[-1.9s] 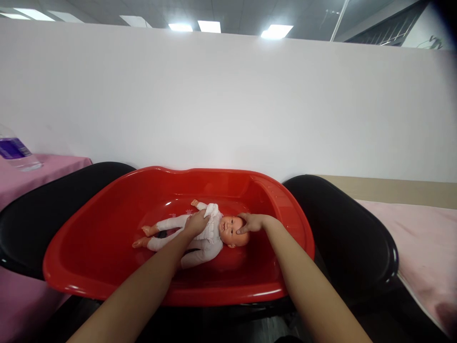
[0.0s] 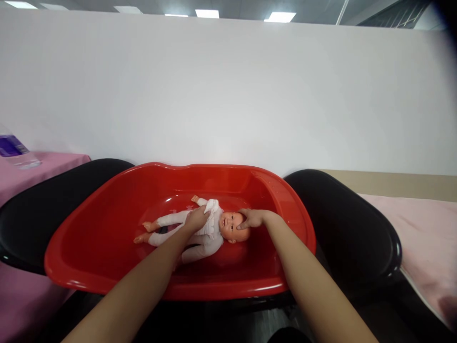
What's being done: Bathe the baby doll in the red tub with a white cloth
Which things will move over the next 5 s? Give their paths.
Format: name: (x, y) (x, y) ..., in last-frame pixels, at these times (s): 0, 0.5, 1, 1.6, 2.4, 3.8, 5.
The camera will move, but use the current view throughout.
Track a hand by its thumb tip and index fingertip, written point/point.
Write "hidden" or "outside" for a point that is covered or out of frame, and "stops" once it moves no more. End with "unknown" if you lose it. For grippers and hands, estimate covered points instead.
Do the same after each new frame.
white cloth: hidden hidden (211, 211) (219, 211) (195, 211) (185, 211) (185, 211)

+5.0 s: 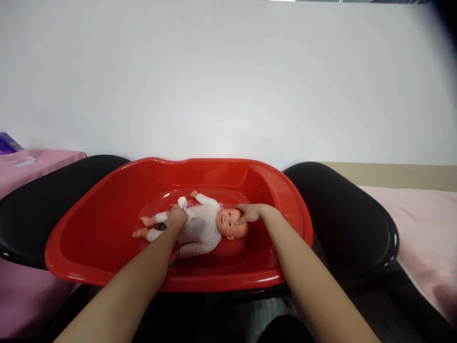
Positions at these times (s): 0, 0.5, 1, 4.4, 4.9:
white cloth: (184, 206) (184, 205) (185, 206) (211, 205) hidden
left hand: (182, 209)/(179, 209) (182, 208)/(179, 210) (182, 208)/(180, 209) (207, 208)/(207, 206) unknown

